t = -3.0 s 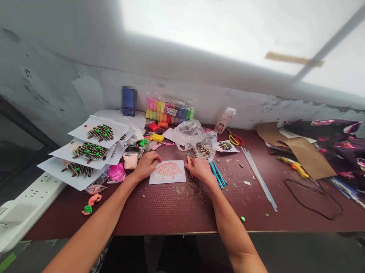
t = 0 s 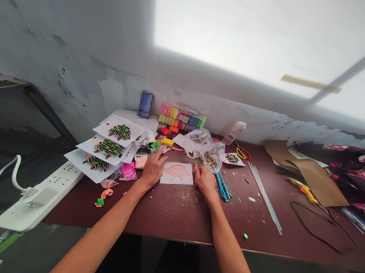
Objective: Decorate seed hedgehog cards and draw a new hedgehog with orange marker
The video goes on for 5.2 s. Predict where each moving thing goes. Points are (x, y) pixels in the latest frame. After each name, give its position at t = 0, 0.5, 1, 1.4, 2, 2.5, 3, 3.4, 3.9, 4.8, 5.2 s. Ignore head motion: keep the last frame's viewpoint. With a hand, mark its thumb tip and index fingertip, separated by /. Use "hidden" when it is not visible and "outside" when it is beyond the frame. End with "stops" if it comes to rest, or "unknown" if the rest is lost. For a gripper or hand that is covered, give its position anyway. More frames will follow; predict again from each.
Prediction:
peach clay packet: (140, 161) (140, 161) (140, 161) (150, 159) (167, 155) (170, 157) (172, 159) stops
left hand: (163, 161)/(168, 158) (164, 160)/(164, 155) (163, 160)/(168, 154) (149, 163)/(158, 157) (170, 152)/(169, 144) (175, 157)/(175, 152) (176, 160)/(173, 164) (178, 159)/(174, 164) (177, 158)/(173, 165) (177, 160)/(175, 161) (176, 159)/(175, 160)
right hand: (196, 167)/(198, 174) (196, 167)/(198, 173) (196, 167)/(198, 174) (197, 167)/(198, 174) (189, 163)/(188, 169) (175, 159)/(175, 164) (178, 160)/(176, 165) stops

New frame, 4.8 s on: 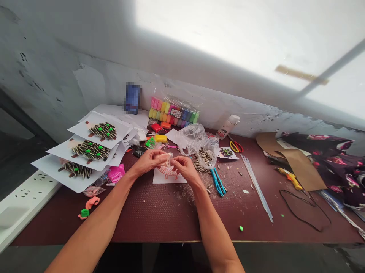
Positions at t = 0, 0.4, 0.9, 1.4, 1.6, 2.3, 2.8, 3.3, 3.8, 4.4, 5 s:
white card with orange hedgehog drawing: (169, 174) (169, 174) (169, 174) (169, 174) (169, 174) (169, 174) (169, 174) (169, 174) (169, 174) (169, 174) (169, 161)
peach clay packet: (165, 159) (166, 160) (165, 160) (165, 161) (165, 162) (164, 160) (164, 160) (163, 162) (164, 162) (150, 158) (137, 155)
left hand: (171, 159)/(169, 159) (170, 159)/(169, 158) (170, 159)/(168, 159) (171, 158)/(169, 162) (171, 158)/(169, 161) (170, 155)/(164, 160) (170, 157)/(168, 159) (170, 160)/(167, 162) (171, 158)/(169, 158) (155, 151)/(161, 149) (158, 158)/(159, 158)
right hand: (169, 159)/(169, 165) (170, 158)/(171, 165) (170, 163)/(169, 164) (168, 162)/(170, 164) (168, 163)/(170, 165) (171, 161)/(169, 158) (170, 162)/(167, 156) (166, 163)/(166, 163) (173, 162)/(172, 164) (175, 161)/(172, 164) (173, 162)/(172, 162)

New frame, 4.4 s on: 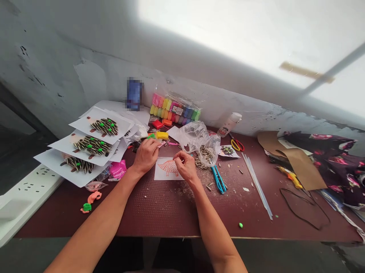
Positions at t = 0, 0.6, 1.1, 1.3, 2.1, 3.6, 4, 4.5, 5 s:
white card with orange hedgehog drawing: (169, 168) (171, 158) (173, 159) stops
peach clay packet: (152, 155) (138, 152) stops
left hand: (157, 147)/(162, 146) (159, 154)/(161, 155) (161, 158)/(164, 159) (161, 158)/(164, 159) (161, 157)/(164, 159) (161, 158)/(167, 161) stops
right hand: (176, 158)/(174, 162) (175, 159)/(173, 159) (171, 159)/(169, 161) (169, 159)/(168, 162) (169, 161)/(167, 159) (171, 163)/(167, 161) (174, 165)/(168, 163) (170, 168)/(168, 164) (173, 166)/(171, 166)

